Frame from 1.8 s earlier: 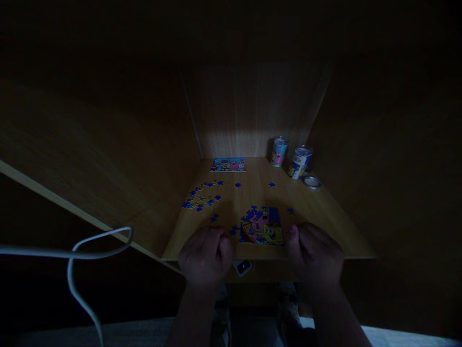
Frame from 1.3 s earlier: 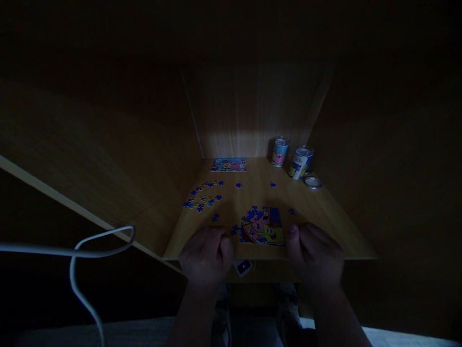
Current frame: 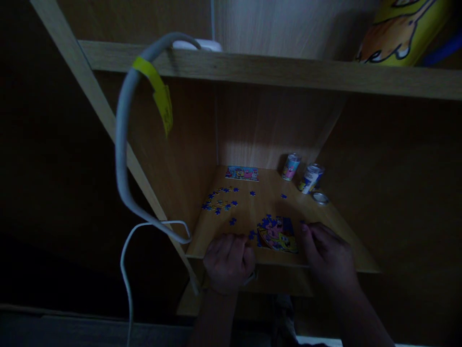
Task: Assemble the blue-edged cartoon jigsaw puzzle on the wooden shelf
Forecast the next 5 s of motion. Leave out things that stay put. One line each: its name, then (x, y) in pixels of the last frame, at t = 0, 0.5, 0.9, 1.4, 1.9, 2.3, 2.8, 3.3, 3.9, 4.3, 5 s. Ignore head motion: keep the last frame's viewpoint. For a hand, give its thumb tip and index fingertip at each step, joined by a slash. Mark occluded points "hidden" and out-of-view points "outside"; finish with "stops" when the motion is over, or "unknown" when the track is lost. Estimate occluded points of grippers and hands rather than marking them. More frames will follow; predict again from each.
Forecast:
blue jigsaw piece: (236, 190) (236, 190) (236, 189) (268, 189) (281, 214) (276, 217) (274, 219) (274, 220) (273, 220) stops
right hand: (301, 230)/(303, 242) (240, 195)/(240, 195) (229, 188)/(232, 185) (270, 186)/(270, 189) (289, 213)/(284, 213) (284, 218)/(279, 219) (283, 219)/(276, 220) (284, 225)/(274, 229) (283, 224)/(275, 225) stops

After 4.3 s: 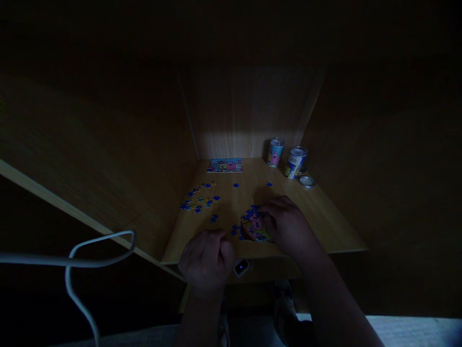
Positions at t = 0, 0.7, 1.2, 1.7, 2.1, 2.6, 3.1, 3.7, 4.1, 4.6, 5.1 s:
left hand: (216, 237)/(226, 238) (216, 237)/(226, 237) (216, 237)/(226, 238) (217, 237)/(225, 237) (216, 238)/(225, 238) (215, 238)/(225, 239) (216, 236)/(225, 237) (216, 227)/(223, 224) (195, 222)/(201, 218) (218, 237)/(223, 246) (211, 228)/(218, 230)
right hand: (267, 215)/(257, 215) (265, 215)/(257, 215) (265, 215)/(256, 213) (264, 215)/(256, 215) (268, 214)/(258, 210) (311, 212)/(299, 208) (309, 219)/(300, 211) (307, 214)/(301, 214) stops

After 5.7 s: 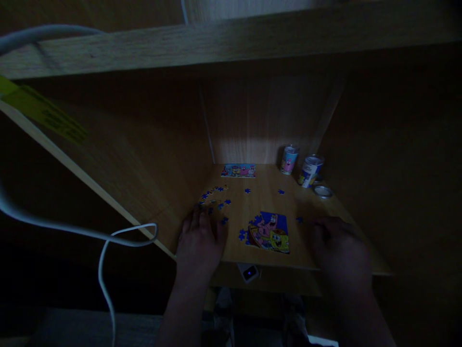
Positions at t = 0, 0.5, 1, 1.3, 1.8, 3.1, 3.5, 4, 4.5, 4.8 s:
blue jigsaw piece: (200, 207) (212, 237) (216, 238) (221, 237) (257, 229) hidden hidden (235, 217) (236, 221) (260, 230)
left hand: (217, 222)/(210, 212) (201, 242)/(213, 236) (211, 239)/(216, 240) (218, 239)/(221, 240) (253, 234)/(260, 234) (272, 251)/(264, 217) (270, 248)/(263, 218) (233, 220)/(236, 216) (232, 222)/(234, 222) (254, 231)/(257, 233)
right hand: (317, 227)/(313, 227) (317, 227)/(313, 226) (317, 227)/(312, 226) (316, 227)/(311, 226) (304, 228)/(297, 226) (287, 235)/(278, 234) stops

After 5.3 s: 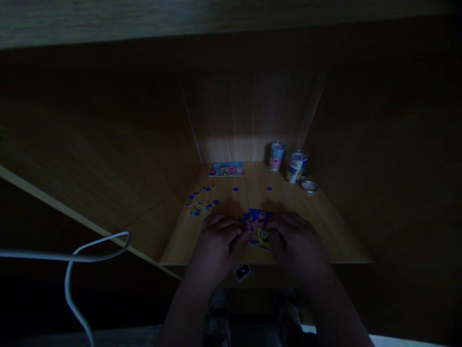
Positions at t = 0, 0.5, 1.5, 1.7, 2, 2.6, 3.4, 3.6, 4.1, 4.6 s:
blue jigsaw piece: (247, 226) (249, 219) hidden hidden hidden hidden hidden hidden (245, 215) hidden
left hand: (248, 233)/(245, 242) (254, 240)/(255, 220) (262, 247)/(255, 216) (260, 246)/(255, 218) (260, 247)/(255, 217) (259, 246)/(256, 215) (254, 239)/(254, 219) (253, 238)/(254, 219) (251, 233)/(248, 212) (255, 239)/(253, 220)

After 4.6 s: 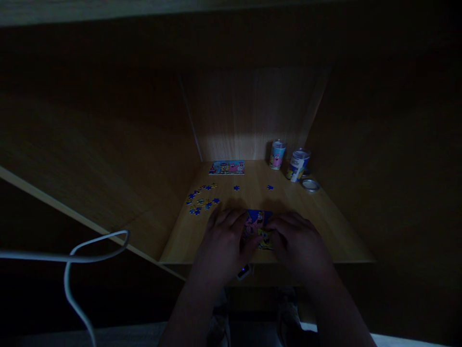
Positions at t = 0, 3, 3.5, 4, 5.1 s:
left hand: (255, 237)/(254, 218) (212, 232)/(210, 228) (182, 236)/(194, 221) (193, 233)/(204, 214) (209, 232)/(213, 234)

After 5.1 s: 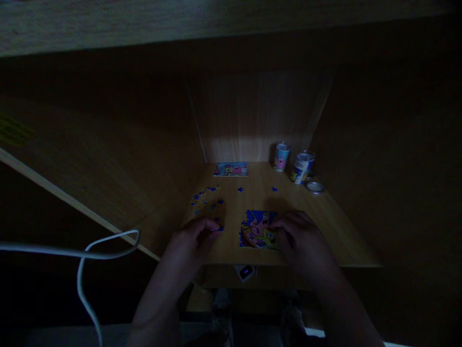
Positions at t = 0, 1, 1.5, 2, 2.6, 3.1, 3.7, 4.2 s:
blue jigsaw piece: (219, 228) (238, 217) (237, 218) (235, 221) (240, 224) (239, 218) (243, 221) hidden
left hand: (215, 233)/(218, 235) (233, 219)/(240, 217) (234, 218)/(232, 218) (232, 222)/(232, 225) (237, 223)/(236, 228) (237, 222)/(243, 219) (242, 226)/(247, 220) (245, 225)/(250, 221)

